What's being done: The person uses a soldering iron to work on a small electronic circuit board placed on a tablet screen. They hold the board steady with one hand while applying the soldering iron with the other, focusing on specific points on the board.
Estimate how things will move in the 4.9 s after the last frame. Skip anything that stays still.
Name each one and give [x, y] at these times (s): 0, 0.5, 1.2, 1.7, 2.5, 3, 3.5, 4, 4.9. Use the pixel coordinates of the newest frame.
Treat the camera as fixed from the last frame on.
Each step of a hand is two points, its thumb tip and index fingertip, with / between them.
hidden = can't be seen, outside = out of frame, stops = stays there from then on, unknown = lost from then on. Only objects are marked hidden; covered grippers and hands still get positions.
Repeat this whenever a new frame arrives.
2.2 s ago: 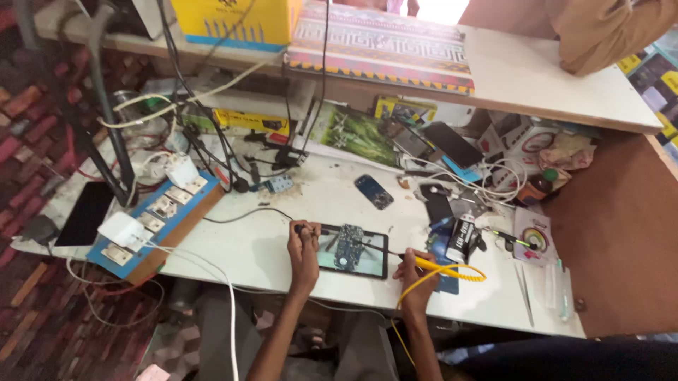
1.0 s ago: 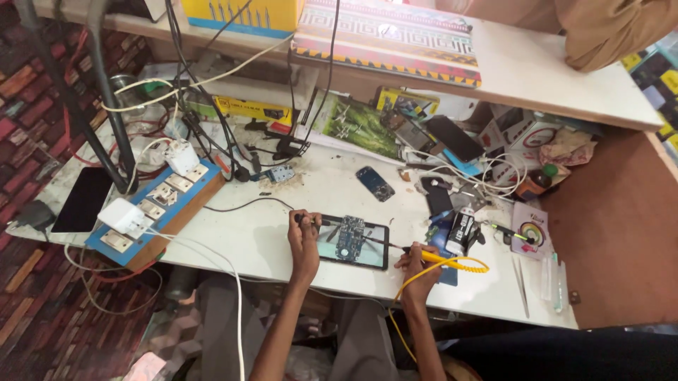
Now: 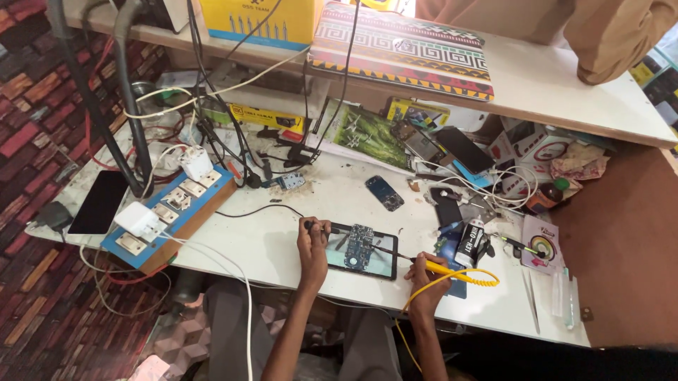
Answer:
black corded probe tool: [318, 228] [317, 227] [317, 226] [318, 227] [331, 226] stops
left hand: [316, 223]/[321, 226] [315, 223]/[320, 224] [316, 222]/[320, 224] [316, 223]/[321, 225] [330, 218]/[336, 221] [333, 220]/[337, 225] stops

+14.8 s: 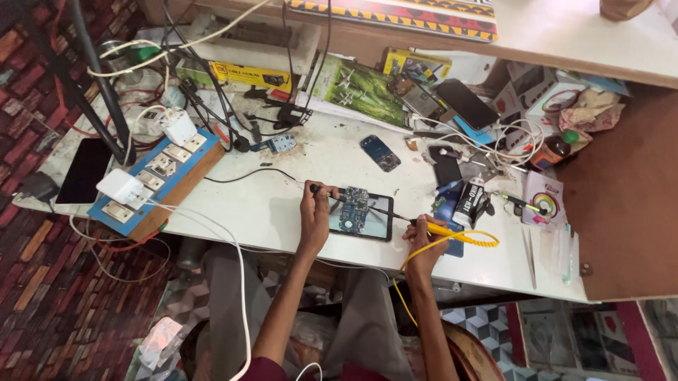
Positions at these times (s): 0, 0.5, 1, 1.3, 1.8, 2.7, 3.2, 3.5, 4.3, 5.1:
right hand: [422, 216]/[422, 218] [420, 215]/[421, 217] [424, 215]/[424, 215] [423, 217]/[427, 211] [426, 216]/[429, 211] [436, 217]/[433, 217] [428, 216]/[425, 219] [423, 215]/[420, 220] [412, 216]/[411, 216] [411, 217]/[413, 217]

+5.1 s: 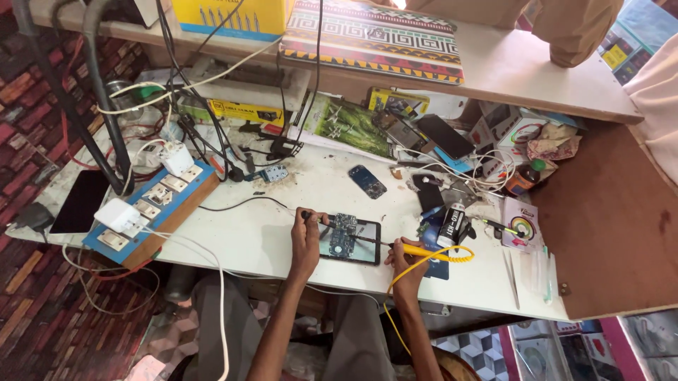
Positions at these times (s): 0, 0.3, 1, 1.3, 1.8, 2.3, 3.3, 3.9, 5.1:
right hand: [397, 241]/[399, 241] [395, 241]/[398, 240] [411, 242]/[410, 239] [414, 243]/[415, 237] [407, 241]/[408, 236] [411, 241]/[408, 245] [410, 241]/[415, 239] [414, 242]/[412, 246] [408, 240]/[407, 247]

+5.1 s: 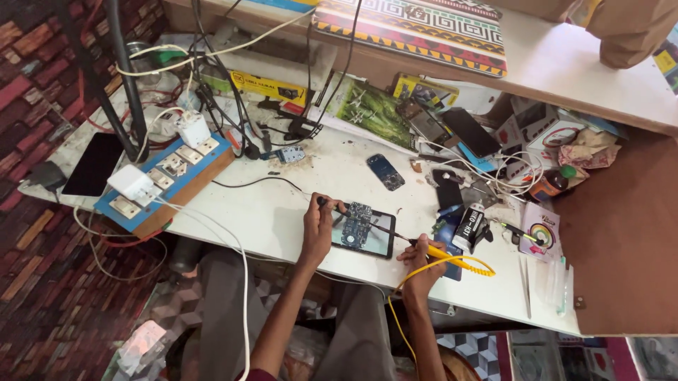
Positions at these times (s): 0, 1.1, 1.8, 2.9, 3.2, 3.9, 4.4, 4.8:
right hand: [424, 236]/[421, 243] [421, 237]/[419, 243] [421, 235]/[419, 236] [416, 227]/[416, 231] stops

